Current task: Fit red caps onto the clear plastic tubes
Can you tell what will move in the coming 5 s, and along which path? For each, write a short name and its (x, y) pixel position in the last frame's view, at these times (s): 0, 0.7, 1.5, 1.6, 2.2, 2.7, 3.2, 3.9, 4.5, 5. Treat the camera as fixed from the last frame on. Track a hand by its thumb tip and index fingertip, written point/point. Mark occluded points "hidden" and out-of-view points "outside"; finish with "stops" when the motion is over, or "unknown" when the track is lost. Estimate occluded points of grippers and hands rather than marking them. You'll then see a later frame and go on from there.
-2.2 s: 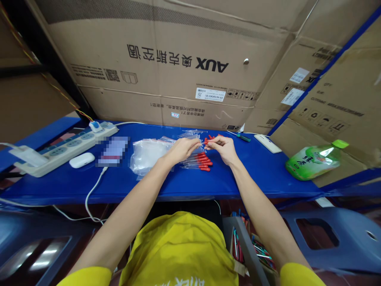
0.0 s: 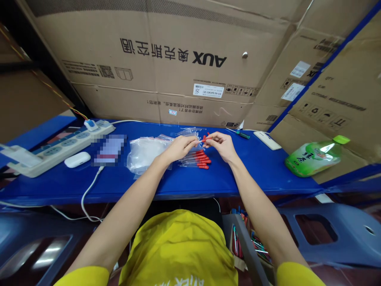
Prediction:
right hand: (205, 141)/(207, 140) (205, 142)/(206, 142) (205, 142)/(207, 142) (205, 143)/(206, 142) (205, 140)/(205, 140) (203, 142)/(203, 141) (203, 142)/(202, 141) stops

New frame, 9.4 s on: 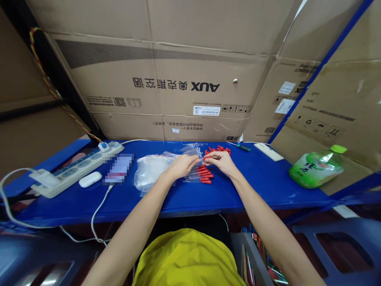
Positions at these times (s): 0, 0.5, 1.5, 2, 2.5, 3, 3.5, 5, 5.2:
clear plastic tube: (198, 160) (198, 162) (193, 169) (191, 171) (191, 171) (191, 171) (191, 171) hidden hidden
left hand: (200, 160)/(195, 166) (200, 161)/(196, 166) (193, 152)/(192, 155) (192, 157)/(192, 157) (195, 165)/(195, 164) (197, 164)/(196, 166) (196, 166)/(196, 166) (196, 155)/(198, 155) (197, 154)/(197, 158)
right hand: (205, 160)/(204, 158) (205, 161)/(204, 159) (202, 165)/(202, 164) (206, 160)/(204, 160) (208, 164)/(205, 162) (207, 163)/(205, 162) (207, 164)/(205, 163) (212, 159)/(215, 155) (213, 159)/(218, 150)

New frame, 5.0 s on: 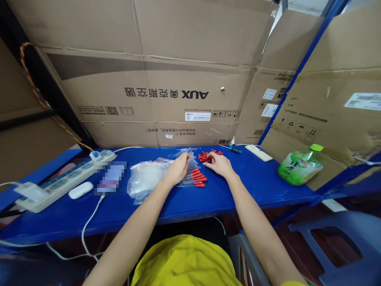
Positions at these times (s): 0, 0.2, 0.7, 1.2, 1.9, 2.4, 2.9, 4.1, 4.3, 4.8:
red rubber cap: hidden hidden hidden hidden (216, 156) (220, 152) (219, 148) (216, 151) (234, 146) (203, 156)
right hand: (205, 163)/(208, 159) (206, 163)/(210, 154) (210, 159)/(215, 153) (214, 155)/(212, 152) (217, 156)/(214, 153) (220, 154)/(218, 147) (214, 151)/(215, 149) (210, 149)/(212, 151) (228, 143)/(228, 146) (202, 157)/(201, 155)

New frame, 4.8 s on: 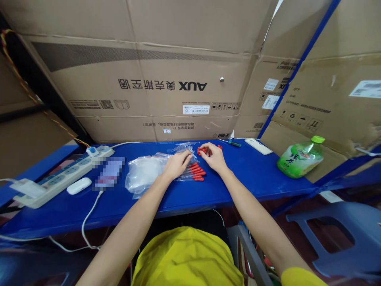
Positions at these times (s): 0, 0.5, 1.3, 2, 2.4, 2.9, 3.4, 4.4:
right hand: (200, 151)/(200, 150) (196, 155)/(195, 154) stops

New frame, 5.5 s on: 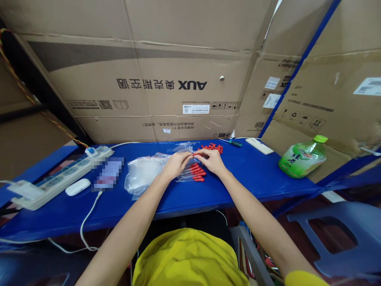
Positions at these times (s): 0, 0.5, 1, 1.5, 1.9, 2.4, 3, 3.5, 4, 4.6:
right hand: (195, 156)/(194, 155) (195, 155)/(194, 155) (195, 156)/(194, 155) (196, 153)/(197, 150) (196, 155)/(197, 153) (197, 154)/(198, 154) (196, 155)/(196, 152) (198, 152)/(198, 151) (197, 154)/(198, 152) (199, 151)/(200, 149)

